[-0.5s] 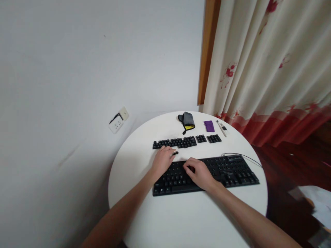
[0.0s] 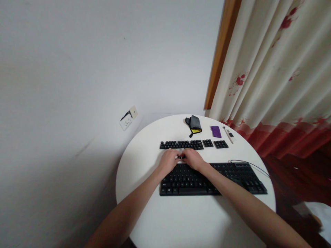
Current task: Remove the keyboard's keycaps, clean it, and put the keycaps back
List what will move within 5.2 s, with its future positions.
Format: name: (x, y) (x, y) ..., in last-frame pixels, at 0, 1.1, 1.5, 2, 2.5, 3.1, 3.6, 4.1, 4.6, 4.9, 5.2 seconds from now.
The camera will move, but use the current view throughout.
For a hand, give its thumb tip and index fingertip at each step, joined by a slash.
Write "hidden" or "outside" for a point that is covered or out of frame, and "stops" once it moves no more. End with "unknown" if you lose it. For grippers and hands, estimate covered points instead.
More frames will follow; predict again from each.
black keycap: (179, 157) (192, 178) (193, 180) (194, 181) hidden hidden hidden hidden hidden hidden hidden
black keycap: (182, 157) (198, 172) (198, 179) (197, 180) hidden hidden hidden hidden hidden hidden hidden
black keycap: hidden hidden hidden hidden hidden hidden (186, 150) (186, 155) (201, 178) (201, 180) hidden
black keycap: hidden hidden hidden hidden hidden hidden (190, 151) (191, 157) (205, 174) (205, 178) (205, 179)
left hand: (180, 160)/(181, 157) (194, 178)/(195, 181) (194, 180)/(195, 183) (194, 181)/(195, 181) (196, 181)/(191, 184) (185, 153)/(186, 150) (184, 152)/(186, 151) (185, 156)/(187, 158) (201, 178)/(203, 180) stops
right hand: (184, 160)/(182, 159) (200, 175)/(197, 172) (201, 180)/(199, 181) (201, 181)/(199, 184) (199, 180)/(201, 186) (199, 159)/(195, 153) (192, 154)/(190, 152) (192, 157)/(191, 158) (207, 176)/(205, 176) (207, 178)/(205, 180) (208, 180)/(205, 182)

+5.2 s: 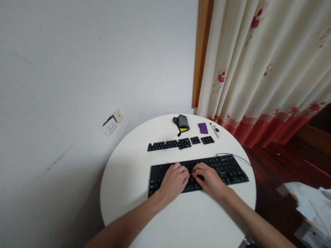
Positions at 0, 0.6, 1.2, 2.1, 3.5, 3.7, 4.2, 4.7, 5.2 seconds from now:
black keycap: hidden (181, 148) (182, 148) (182, 153) (199, 177) hidden hidden hidden hidden
black keycap: hidden hidden (185, 147) (186, 155) (202, 175) hidden hidden hidden hidden
wide black keycap: hidden hidden hidden hidden (189, 146) (189, 146) (188, 146) (197, 153) (209, 171)
left hand: (189, 176)/(190, 180) (190, 178)/(191, 180) (180, 151)/(181, 148) (181, 153)/(182, 154) (199, 178)/(199, 180) (198, 176)/(199, 179) (192, 170)/(195, 174) (198, 176)/(202, 173) (201, 180)/(204, 176)
right hand: (195, 176)/(192, 179) (195, 176)/(193, 179) (189, 154)/(186, 149) (187, 155)/(187, 156) (204, 177)/(201, 178) (202, 170)/(200, 173) (191, 147)/(189, 148) (198, 155)/(197, 155) (208, 171)/(205, 174)

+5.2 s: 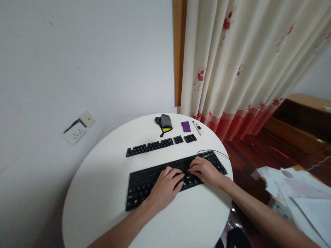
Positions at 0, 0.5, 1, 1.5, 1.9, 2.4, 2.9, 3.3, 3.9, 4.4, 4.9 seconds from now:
black keycap: hidden hidden hidden (188, 141) (188, 142) (193, 144) (210, 164) (209, 164) hidden hidden hidden
black keycap: hidden hidden hidden (190, 140) (191, 144) (198, 146) (213, 162) (212, 163) (213, 164) hidden hidden
left hand: (183, 182)/(186, 176) (183, 181)/(186, 175) (186, 175)/(188, 169) (187, 143)/(188, 142) (188, 142)/(188, 142) (193, 146)/(193, 145) (210, 165)/(209, 166) (210, 165)/(208, 165) (211, 169)/(209, 169) (198, 146)/(197, 147) (193, 141)/(193, 141)
right hand: (190, 171)/(188, 174) (192, 176)/(188, 174) (194, 165)/(190, 164) (192, 141)/(190, 141) (193, 144)/(192, 146) (199, 147)/(198, 147) (213, 163)/(213, 165) (213, 163)/(212, 166) (214, 164)/(212, 168) (209, 150)/(205, 148) (197, 141)/(194, 140)

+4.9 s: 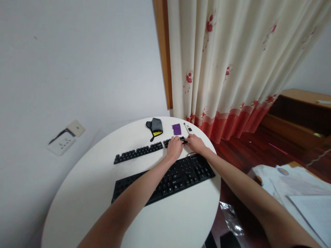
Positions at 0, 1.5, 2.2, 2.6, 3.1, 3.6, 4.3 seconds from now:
black keycap: (183, 143) (205, 166) hidden hidden hidden hidden hidden
black keycap: (186, 142) (207, 163) hidden hidden hidden hidden hidden
left hand: (184, 145)/(184, 144) (207, 167)/(206, 169) (175, 157)/(179, 151) (119, 157)/(124, 154) (111, 169)/(115, 165) (116, 169)/(119, 167) (116, 172)/(120, 170)
right hand: (187, 144)/(185, 143) (209, 164)/(205, 164) (216, 154)/(212, 154) (177, 160)/(173, 160) (125, 170)/(123, 164) (124, 168)/(125, 169) (119, 172)/(120, 170)

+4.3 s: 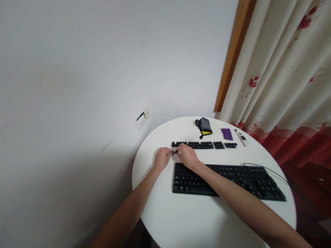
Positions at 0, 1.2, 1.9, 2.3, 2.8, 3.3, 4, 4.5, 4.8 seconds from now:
black keycap: (172, 152) (178, 172) (178, 173) hidden hidden hidden hidden hidden hidden
black keycap: (176, 152) (182, 172) (181, 174) hidden hidden hidden hidden hidden hidden
black keycap: hidden hidden hidden hidden (181, 146) (180, 151) (177, 152) (186, 164) (187, 172)
black keycap: hidden hidden hidden hidden hidden (182, 151) (180, 152) (190, 164) (191, 172)
left hand: (172, 153)/(174, 152) (178, 174)/(182, 174) (178, 176)/(182, 176) (176, 158)/(179, 158) (182, 150)/(184, 146) (181, 153)/(183, 151) (178, 152)/(181, 153) (187, 164)/(187, 166) (188, 171)/(188, 173)
right hand: (178, 153)/(178, 152) (184, 174)/(181, 175) (181, 177)/(182, 178) (184, 173)/(182, 172) (189, 169)/(186, 171) (191, 167)/(188, 169) (181, 153)/(180, 154) (193, 164)/(190, 166) (192, 172)/(190, 173)

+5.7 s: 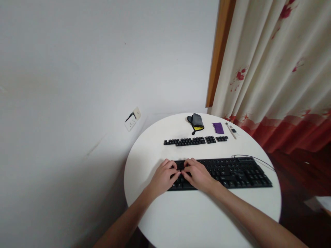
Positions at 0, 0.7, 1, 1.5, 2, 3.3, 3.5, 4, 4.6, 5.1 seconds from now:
black keycap: hidden (178, 144) (180, 147) (181, 154) (189, 159) (190, 169) hidden hidden hidden hidden
black keycap: hidden hidden (177, 145) (177, 145) (181, 154) (187, 167) hidden hidden hidden hidden
black keycap: hidden hidden hidden hidden hidden hidden hidden (183, 144) (182, 149) (183, 154)
left hand: (180, 173)/(179, 177) (176, 147)/(178, 143) (177, 149)/(179, 147) (176, 147)/(179, 146) (182, 154)/(182, 154) (187, 165)/(188, 169) (181, 147)/(183, 145) (181, 148)/(184, 143) (181, 149)/(183, 150) (183, 155)/(184, 156)
right hand: (183, 172)/(184, 176) (182, 151)/(180, 144) (183, 150)/(180, 148) (184, 153)/(182, 155) (191, 159)/(189, 159) (191, 168)/(192, 173) (193, 159)/(190, 159) (186, 150)/(186, 143) (189, 146)/(186, 146) (187, 151)/(186, 152)

